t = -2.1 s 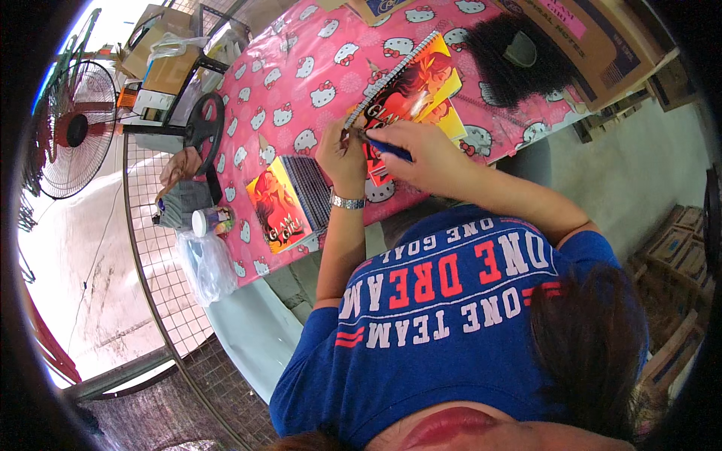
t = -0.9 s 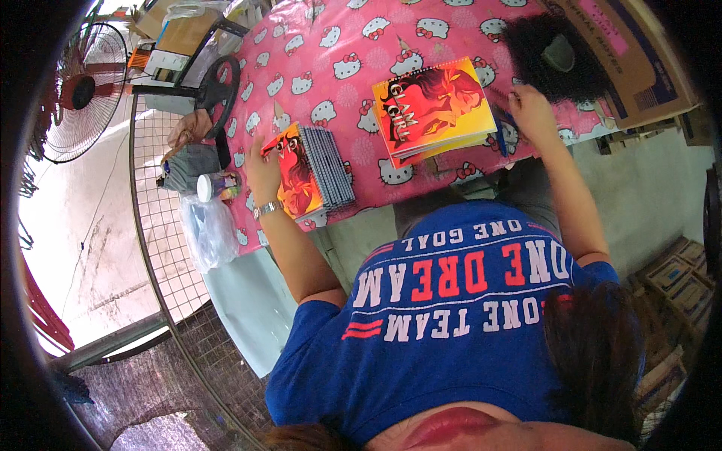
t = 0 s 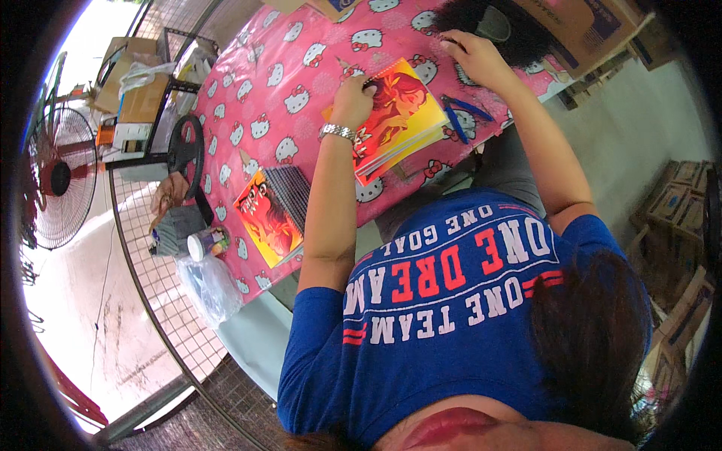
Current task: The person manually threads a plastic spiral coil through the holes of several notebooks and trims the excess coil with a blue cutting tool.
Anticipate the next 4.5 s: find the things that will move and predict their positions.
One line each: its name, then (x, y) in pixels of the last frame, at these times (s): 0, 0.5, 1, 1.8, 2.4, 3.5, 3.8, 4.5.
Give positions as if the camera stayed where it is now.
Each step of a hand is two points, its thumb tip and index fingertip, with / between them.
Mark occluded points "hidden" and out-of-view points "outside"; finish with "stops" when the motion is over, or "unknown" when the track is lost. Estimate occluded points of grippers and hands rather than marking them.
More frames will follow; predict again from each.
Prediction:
dark green grip pad: (494, 25) (494, 25) (494, 25) (494, 25) hidden (402, 95) (405, 89) (384, 89)
Glam Girl notebook: (391, 113) (371, 99) (352, 110) (350, 110) (353, 108) (355, 111) (356, 118) (367, 116)
black spiral coil: (442, 37) (450, 65) (417, 87) (417, 97) (433, 104) (440, 116) (444, 118) (423, 113)
left hand: (374, 86)/(367, 78) (341, 86)/(332, 77) (385, 100)/(371, 92) (394, 104)/(378, 95) (404, 107)/(395, 96) (399, 123)/(369, 103) (404, 125)/(367, 106) (383, 119)/(350, 106)
right hand: (444, 45)/(444, 37) (448, 69)/(441, 54) (420, 89)/(403, 76) (420, 94)/(409, 93) (472, 29)/(469, 9) (416, 108)/(384, 95) (411, 106)/(383, 99) (399, 95)/(354, 98)

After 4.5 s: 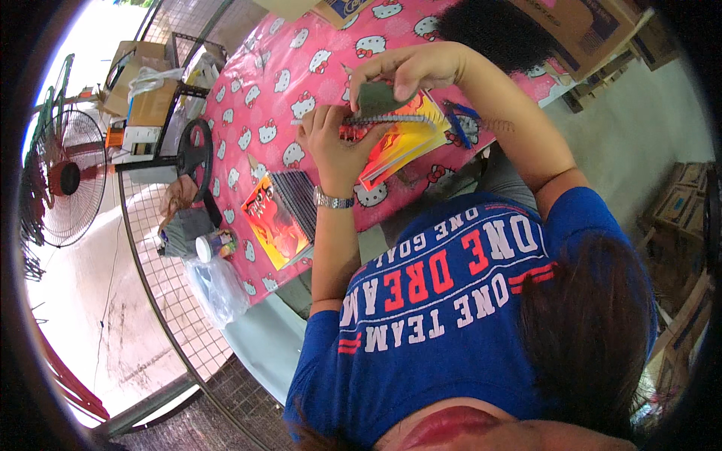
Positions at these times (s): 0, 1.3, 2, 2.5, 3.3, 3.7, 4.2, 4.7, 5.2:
blue-handled cutting pliers: (459, 120) (459, 120) (459, 120) (431, 122) (347, 138) (444, 85) (467, 120) stops
dark green grip pad: (380, 98) (336, 103) (500, 41) stops
Glam Girl notebook: (370, 123) (375, 115) (361, 88) (375, 88) (374, 80) (267, 166) (273, 221) stops
Glam Girl notebook: (398, 140) (398, 140) (398, 140) (398, 140) (398, 140) (398, 140) (398, 140) (398, 140) (387, 102)
black spiral coil: (422, 120) (392, 105) (332, 78) (357, 72) (355, 74) hidden hidden hidden hidden
left hand: (385, 126)/(353, 114) (341, 126)/(322, 120) (320, 123)/(313, 121) (326, 121)/(320, 119) (330, 132)/(325, 118) (250, 226)/(245, 219) (274, 261)/(263, 257) (338, 120)/(333, 107) (351, 90)/(347, 81)
right hand: (398, 103)/(356, 107) (347, 103)/(321, 111) (460, 80)/(460, 54) (433, 139)/(425, 99) (368, 158)/(356, 123) (445, 94)/(446, 74) (451, 44)/(455, 40) (449, 45)/(452, 41) (444, 48)/(448, 38)

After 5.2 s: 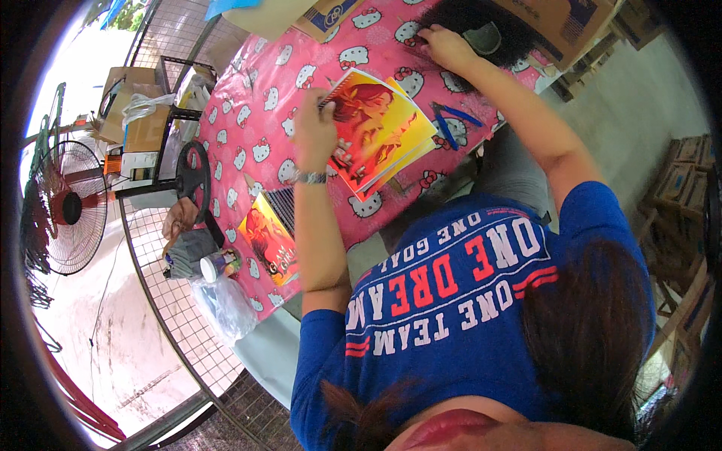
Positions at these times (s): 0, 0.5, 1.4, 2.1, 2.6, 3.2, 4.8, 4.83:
dark green grip pad: (484, 37) (484, 37) (484, 37) (484, 37) (458, 57) (393, 115) (353, 113) (358, 113)
Glam Girl notebook: (363, 117) (337, 131) (346, 133) (346, 133) (349, 150) (342, 146) (349, 141) (350, 143)
black spiral coil: (420, 43) (413, 43) (408, 119) (408, 115) (414, 125) (421, 125) (402, 124) (403, 125)
left hand: (333, 105)/(328, 97) (357, 124)/(348, 114) (366, 129)/(353, 124) (389, 122)/(379, 107) (394, 139)/(383, 126) (385, 142)/(360, 133) (361, 138)/(334, 128) (361, 138)/(334, 129)
right hand: (422, 50)/(425, 40) (421, 46)/(412, 36) (405, 115)/(379, 109) (399, 106)/(385, 89) (439, 37)/(451, 17) (405, 113)/(375, 125) (360, 107)/(333, 113) (359, 113)/(336, 115)

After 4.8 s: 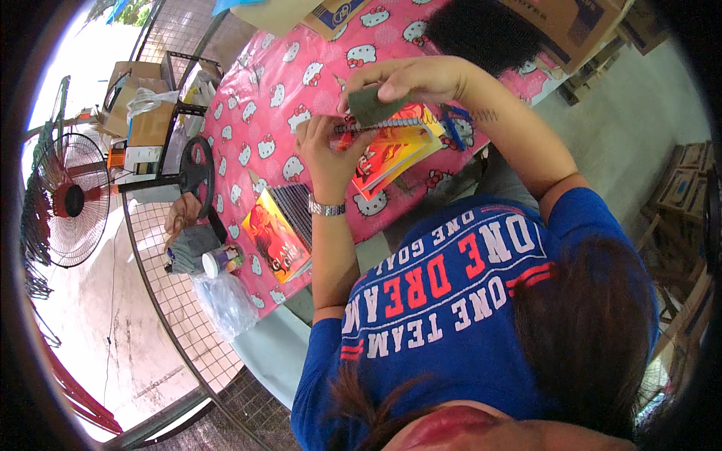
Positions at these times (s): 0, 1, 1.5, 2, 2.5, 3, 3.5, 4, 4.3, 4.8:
blue-handled cutting pliers: (453, 123) (453, 123) (453, 123) (453, 123) (453, 123) (453, 123) (453, 123) (453, 123) (453, 123) (415, 128)
dark green grip pad: (372, 105) (333, 112) (385, 23) (479, 40) (479, 40) (479, 40) (397, 68) (463, 42) (484, 36) (484, 36)
Glam Girl notebook: (368, 130) (377, 124) (379, 119) (394, 99) (389, 110) (402, 105) (421, 123) (404, 117) (361, 99) (374, 98)
black spiral coil: (414, 121) (393, 112) (376, 106) (369, 76) (374, 88) (390, 93) (420, 108) (388, 100) (329, 84) (351, 86)
left hand: (371, 133)/(344, 123) (343, 136)/(326, 129) (341, 131)/(325, 131) (349, 114)/(336, 109) (347, 126)/(338, 124) (342, 129)/(337, 124) (364, 128)/(353, 118) (347, 124)/(334, 119) (328, 138)/(319, 138) (332, 134)/(327, 133)
right hand: (371, 106)/(348, 109) (342, 116)/(324, 117) (385, 46)/(385, 21) (356, 99)/(356, 85) (353, 111)/(349, 100) (394, 52)/(391, 41) (394, 84)/(380, 78) (417, 46)/(426, 34) (455, 89)/(460, 63) (429, 148)/(420, 100)

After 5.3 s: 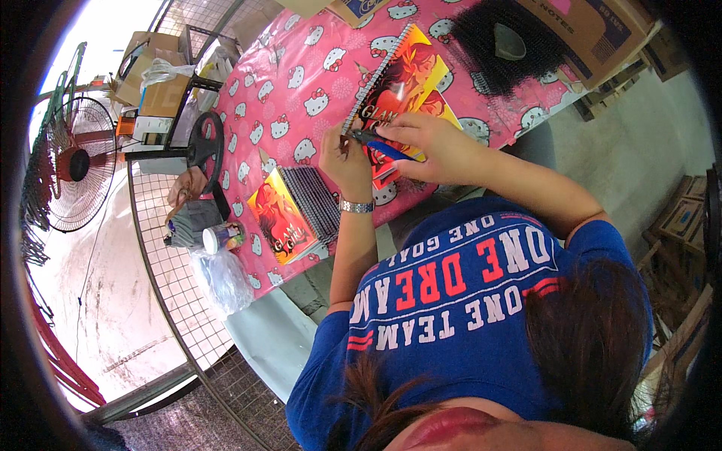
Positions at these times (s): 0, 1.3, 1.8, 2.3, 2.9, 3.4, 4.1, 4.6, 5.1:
blue-handled cutting pliers: (380, 143) (486, 123) stops
dark green grip pad: (509, 42) (509, 42) (509, 42) (509, 42) (509, 42) (509, 42) (503, 50) (437, 96) (435, 91)
Glam Girl notebook: (400, 86) (281, 215) stops
Glam Girl notebook: (429, 114) (429, 114) (409, 122) (388, 97) (375, 101) (385, 102) (380, 105) (390, 107) (392, 107)
black spiral coil: hidden hidden (446, 38) (475, 72) (431, 96) (435, 99) (438, 111) (458, 119) (459, 121)
left hand: (352, 131)/(349, 121) (272, 211)/(256, 203) (383, 96)/(377, 86) (365, 100)/(358, 86) (402, 103)/(396, 93) (414, 103)/(408, 90) (406, 109)/(394, 99) (420, 124)/(401, 109) (417, 121)/(396, 102)
right hand: (399, 169)/(378, 133) (462, 55)/(464, 46) (442, 28)/(439, 29) (465, 84)/(461, 56) (430, 92)/(416, 81) (429, 98)/(416, 78) (505, 60)/(497, 42) (447, 103)/(415, 95) (445, 108)/(419, 94)

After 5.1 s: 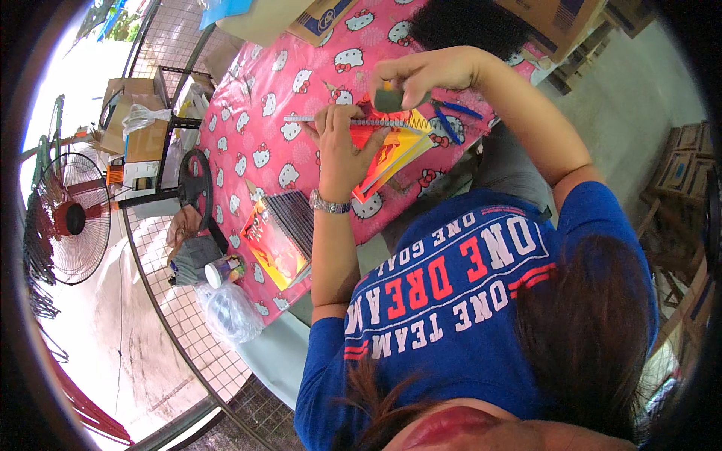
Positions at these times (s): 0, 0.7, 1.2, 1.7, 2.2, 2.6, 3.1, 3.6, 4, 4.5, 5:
blue-handled cutting pliers: (450, 116) (450, 116) (450, 116) (450, 116) (450, 116) (450, 116) (426, 112) (341, 159) (372, 119) (444, 113) (444, 113)
dark green grip pad: (388, 100) (371, 87) (358, 105) (350, 101) (348, 90) (455, 27) (462, 29) stops
Glam Girl notebook: (350, 124) (362, 120) (366, 119) (384, 124) (389, 118) (357, 89) (353, 91) (358, 91) (317, 112) (268, 242) (273, 243)
black spiral coil: (425, 123) (408, 117) (403, 112) (406, 115) (395, 110) (333, 87) (331, 84) (336, 86) (283, 103) hidden hidden
left hand: (386, 129)/(362, 115) (366, 123)/(338, 114) (368, 125)/(341, 118) (356, 124)/(331, 115) (346, 128)/(332, 122) (317, 128)/(310, 124) (311, 127)/(312, 126) (323, 140)/(319, 133) (279, 171)/(271, 164) (265, 281)/(260, 278) (268, 282)/(262, 282)
right hand: (407, 113)/(383, 102) (377, 104)/(357, 102) (372, 107)/(351, 107) (365, 109)/(351, 107) (352, 96)/(336, 107) (452, 39)/(455, 14) (430, 130)/(428, 94) (365, 169)/(338, 136) (378, 130)/(364, 101) (421, 69)/(428, 61) (427, 50)/(427, 41)

